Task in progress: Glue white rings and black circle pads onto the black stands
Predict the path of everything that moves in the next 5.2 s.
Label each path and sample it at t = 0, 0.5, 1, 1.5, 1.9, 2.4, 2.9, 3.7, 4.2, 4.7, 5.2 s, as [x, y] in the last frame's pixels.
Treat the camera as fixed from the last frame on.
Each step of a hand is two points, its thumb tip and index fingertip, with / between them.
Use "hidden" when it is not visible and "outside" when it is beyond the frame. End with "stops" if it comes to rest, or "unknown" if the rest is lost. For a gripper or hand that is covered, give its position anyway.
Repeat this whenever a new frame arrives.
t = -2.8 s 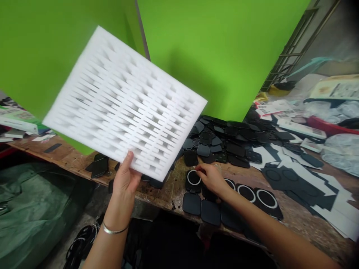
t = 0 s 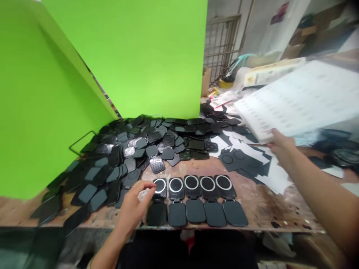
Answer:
white slotted foam tray: [300, 99] [241, 122] stops
black circle pad: [239, 156] [239, 156] [219, 162] [187, 172] [177, 178] [190, 169] [153, 197] [145, 200] [144, 202] [164, 210] [186, 220]
black circle pad: [227, 160] [227, 160] [211, 172] [185, 192] [177, 195] [181, 193] [197, 184] [180, 191] [181, 192] [227, 166] [291, 188]
white backing sheet: [233, 159] [233, 159] [215, 168] [185, 183] [176, 188] [182, 180] [195, 173] [177, 178] [181, 176] [214, 188] [259, 206]
left hand: [154, 188]/[155, 188] [155, 197]/[157, 194] [168, 194]/[173, 193] [179, 182]/[180, 178] [172, 184]/[174, 181] [175, 182]/[174, 179] [185, 176]/[182, 175] [176, 179]/[173, 185] [176, 180]/[174, 189] unknown
right hand: [271, 128]/[273, 132] [241, 158]/[247, 160] unknown

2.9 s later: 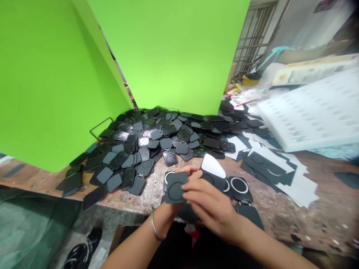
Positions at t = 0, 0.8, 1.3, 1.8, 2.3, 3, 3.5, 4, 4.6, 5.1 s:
white ring: [169, 178] [169, 178] [169, 178] [169, 178] [169, 178] [169, 178] [169, 178] [173, 178] [178, 180] hidden
black hinged stand: [168, 191] [168, 191] [168, 191] [168, 191] [168, 191] [168, 191] [168, 191] [170, 193] [167, 195] [179, 199]
black circle pad: [176, 188] [163, 189] [162, 191] [182, 202] [204, 216] [175, 218] [151, 230] [161, 222] [136, 205] [146, 208]
black circle pad: [214, 182] [198, 186] [199, 187] [260, 168] [337, 203] [234, 203] [189, 203] [181, 175] [183, 180] [189, 186]
white backing sheet: [213, 170] [196, 172] [201, 171] [238, 189] [292, 216] outside hidden hidden hidden hidden
left hand: [203, 171]/[199, 171] [195, 173]/[191, 179] [196, 174]/[191, 183] unknown
right hand: [195, 202]/[182, 199] [200, 178]/[195, 176] [200, 187]/[193, 186] [251, 180]/[260, 166] [310, 212]/[326, 176] outside [194, 199]/[197, 183] [182, 174]/[189, 177] [184, 176]/[190, 179] [192, 182]/[197, 186]

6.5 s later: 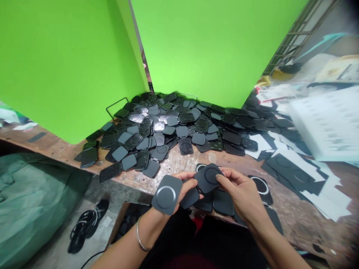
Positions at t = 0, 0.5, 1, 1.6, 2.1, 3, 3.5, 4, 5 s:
black hinged stand: [198, 190] [198, 191] [195, 191] [176, 181] [176, 179] [175, 174] stops
black hinged stand: [204, 198] [204, 198] [204, 198] [204, 198] [204, 198] [203, 187] [200, 190] [204, 198] [204, 199]
black circle pad: [167, 195] [167, 197] [164, 203] [162, 199] [161, 205] [242, 177] [222, 179] [215, 186] [213, 187]
black circle pad: [209, 178] [208, 179] [204, 178] [183, 171] [182, 169] [179, 164] stops
left hand: [200, 180]/[202, 177] [199, 181]/[202, 176] [197, 182]/[199, 176] [173, 177]/[176, 166] unknown
right hand: [215, 174]/[217, 180] [215, 175]/[217, 182] [211, 175]/[220, 175] [193, 163]/[195, 171] [165, 228]/[151, 219] [248, 177]/[254, 164] [229, 171]/[230, 178] [220, 176]/[221, 181] [219, 178]/[223, 185]

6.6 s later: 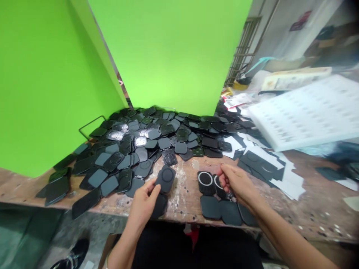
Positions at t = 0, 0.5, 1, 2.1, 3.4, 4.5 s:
white slotted foam tray: [306, 112] [306, 112] [332, 106] [284, 122] stops
black circle pad: [165, 179] [173, 182] stops
black circle pad: hidden hidden hidden [269, 165] [192, 197] [243, 172]
backing sheet with black circle pad: hidden hidden hidden [258, 158] [184, 186] [185, 158]
left hand: [163, 186]/[164, 179] [168, 186]/[165, 174] [197, 192]/[200, 188] [201, 196]/[205, 194] [187, 181]/[188, 182] [190, 164]/[176, 154]
right hand: [218, 165]/[218, 176] [255, 159]/[257, 163] [301, 135]/[302, 138] [272, 158]/[270, 157] [204, 193]/[193, 188] [242, 176]/[247, 165]

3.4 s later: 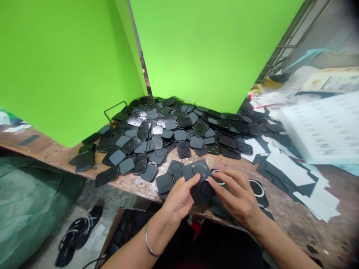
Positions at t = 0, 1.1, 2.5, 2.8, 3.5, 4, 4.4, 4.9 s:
black hinged stand: [220, 199] [220, 199] [214, 191] [208, 186] [210, 204] stops
black circle pad: [206, 190] [265, 176] [248, 180] [249, 180] [225, 196] [222, 197] stops
backing sheet with black circle pad: [198, 178] [198, 151] [199, 155] stops
left hand: [203, 173]/[203, 175] [207, 158]/[192, 146] [221, 196]/[212, 168] [211, 196]/[208, 165] [213, 203]/[216, 189] [211, 205]/[215, 190] [212, 205]/[216, 191] [215, 202]/[215, 190]
right hand: [219, 189]/[208, 182] [264, 180]/[271, 170] [252, 181]/[250, 181] [252, 181]/[249, 181] [228, 189]/[235, 197] [224, 191]/[236, 198] [223, 191]/[235, 199] [223, 189]/[233, 201]

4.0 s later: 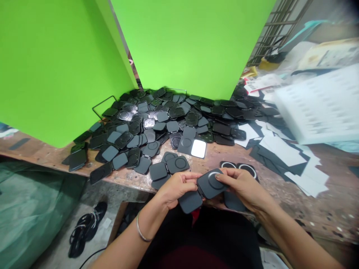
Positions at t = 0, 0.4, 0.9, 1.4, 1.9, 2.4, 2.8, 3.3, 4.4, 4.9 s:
black hinged stand: [164, 172] [164, 172] [164, 172] [164, 172] [164, 172] [164, 172] [164, 172] [164, 172] [141, 202] [115, 252]
black hinged stand: [168, 168] [168, 168] [168, 168] [168, 168] [168, 168] [168, 168] [168, 168] [168, 168] [135, 203] [113, 250]
black hinged stand: [200, 193] [200, 193] [201, 194] [200, 192] [203, 190] [202, 188] [201, 191] [166, 169] [131, 199] [111, 249]
black circle pad: [212, 183] [212, 183] [212, 183] [209, 180] [212, 176] [211, 175] [212, 178] [173, 158] [137, 177] [117, 234]
left hand: [201, 191]/[207, 177] [202, 192]/[207, 178] [205, 189]/[206, 177] [204, 186]/[206, 174] [207, 183]/[207, 172] [206, 181]/[206, 170] [206, 183]/[207, 173] [170, 162]/[171, 164] [131, 193]/[144, 180] [117, 228]/[120, 230]
right hand: [213, 177]/[226, 183] [213, 178]/[225, 184] [213, 175]/[223, 186] [220, 181]/[217, 179] [228, 178]/[223, 165] [225, 170]/[233, 167] [217, 171]/[220, 167] [203, 174]/[199, 173] [196, 183]/[198, 174] unknown

